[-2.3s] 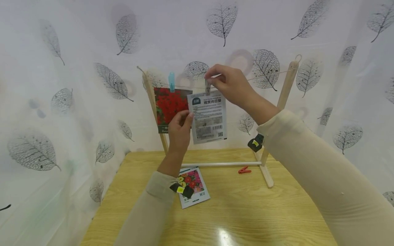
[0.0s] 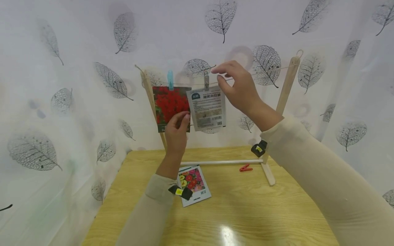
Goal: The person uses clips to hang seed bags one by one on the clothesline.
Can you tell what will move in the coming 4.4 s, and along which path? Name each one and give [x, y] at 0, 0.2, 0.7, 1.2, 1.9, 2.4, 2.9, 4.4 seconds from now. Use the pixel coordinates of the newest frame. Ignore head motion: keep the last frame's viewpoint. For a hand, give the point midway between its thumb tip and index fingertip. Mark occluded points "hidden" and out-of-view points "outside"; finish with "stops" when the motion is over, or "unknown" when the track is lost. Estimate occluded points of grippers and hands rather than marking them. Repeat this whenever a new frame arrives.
left hand: [189, 114] [189, 115] [189, 117] [189, 119] [188, 123] [188, 126] [187, 128] [186, 134]
right hand: [215, 74] [218, 75] [222, 79] [226, 85] [230, 94] [230, 102] [233, 109] [238, 121]

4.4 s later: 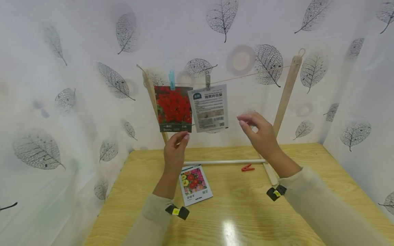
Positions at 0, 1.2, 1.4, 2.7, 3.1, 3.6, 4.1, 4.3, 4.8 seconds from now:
left hand: [188, 134] [187, 140] [186, 141] [187, 150] [187, 153] [187, 155] [187, 157] [186, 158] [187, 160]
right hand: [240, 120] [241, 130] [242, 133] [242, 145] [242, 148] [243, 151] [245, 154] [246, 155] [246, 158]

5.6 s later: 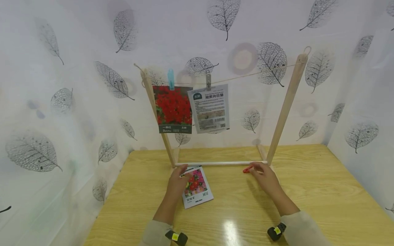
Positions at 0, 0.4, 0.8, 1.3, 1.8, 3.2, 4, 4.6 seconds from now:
left hand: [189, 169] [191, 172] [190, 173] [190, 174] [188, 175] [191, 180] stops
right hand: [250, 167] [250, 169] [251, 169] [253, 169] [253, 172] [254, 174] stops

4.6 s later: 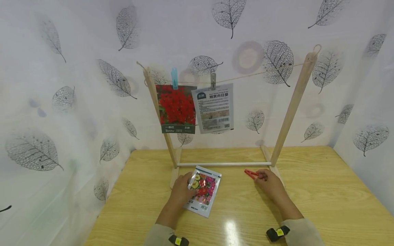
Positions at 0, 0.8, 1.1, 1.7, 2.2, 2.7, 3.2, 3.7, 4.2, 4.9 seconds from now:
white seed packet with multicolored flowers: [202, 191] [201, 189] [201, 187] [200, 183] [201, 180] [202, 178] [203, 177] [205, 176] stops
red clothespin: [252, 174] [252, 174] [252, 173] [253, 168] [252, 167] [252, 167] [254, 168] [255, 166] [255, 166] [257, 163]
left hand: [195, 183] [193, 183] [192, 182] [191, 179] [192, 177] [192, 175] stops
right hand: [256, 177] [256, 176] [256, 176] [257, 170] [256, 168] [257, 167] [258, 167] [260, 165] [261, 164] [263, 161]

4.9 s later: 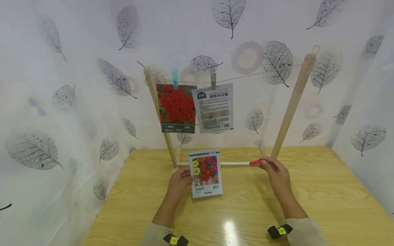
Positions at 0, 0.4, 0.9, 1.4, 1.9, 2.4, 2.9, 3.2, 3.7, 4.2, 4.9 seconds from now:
white seed packet with multicolored flowers: [206, 174] [206, 173] [206, 172] [207, 172] [209, 170] [210, 169] [211, 166] [212, 166] [213, 163] [215, 162] [217, 161]
red clothespin: [256, 163] [258, 161] [257, 159] [260, 157] [261, 154] [262, 150] [263, 146] [265, 143] [268, 140] [269, 137] [268, 131]
left hand: [194, 173] [194, 173] [195, 173] [195, 172] [196, 170] [197, 168] [197, 167] [198, 165] [199, 163] [201, 162] [203, 161]
right hand: [262, 161] [264, 160] [264, 158] [267, 155] [268, 153] [269, 149] [271, 144] [273, 142] [277, 138] [278, 135] [277, 130]

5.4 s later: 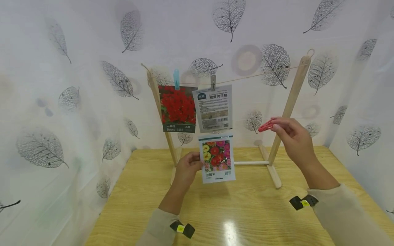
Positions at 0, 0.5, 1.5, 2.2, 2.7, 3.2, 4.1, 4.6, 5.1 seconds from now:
white seed packet with multicolored flowers: [217, 159] [219, 157] [222, 157] [224, 155] [227, 151] [228, 150] [231, 147] [232, 144] [235, 141]
red clothespin: [266, 126] [266, 122] [269, 109] [269, 99] [268, 96] [269, 92] [268, 81] [270, 76] [268, 70]
left hand: [203, 159] [204, 158] [208, 157] [211, 156] [213, 153] [215, 152] [218, 148] [218, 145] [220, 140]
right hand: [273, 125] [274, 121] [278, 108] [278, 97] [276, 92] [275, 87] [275, 77] [277, 72] [275, 66]

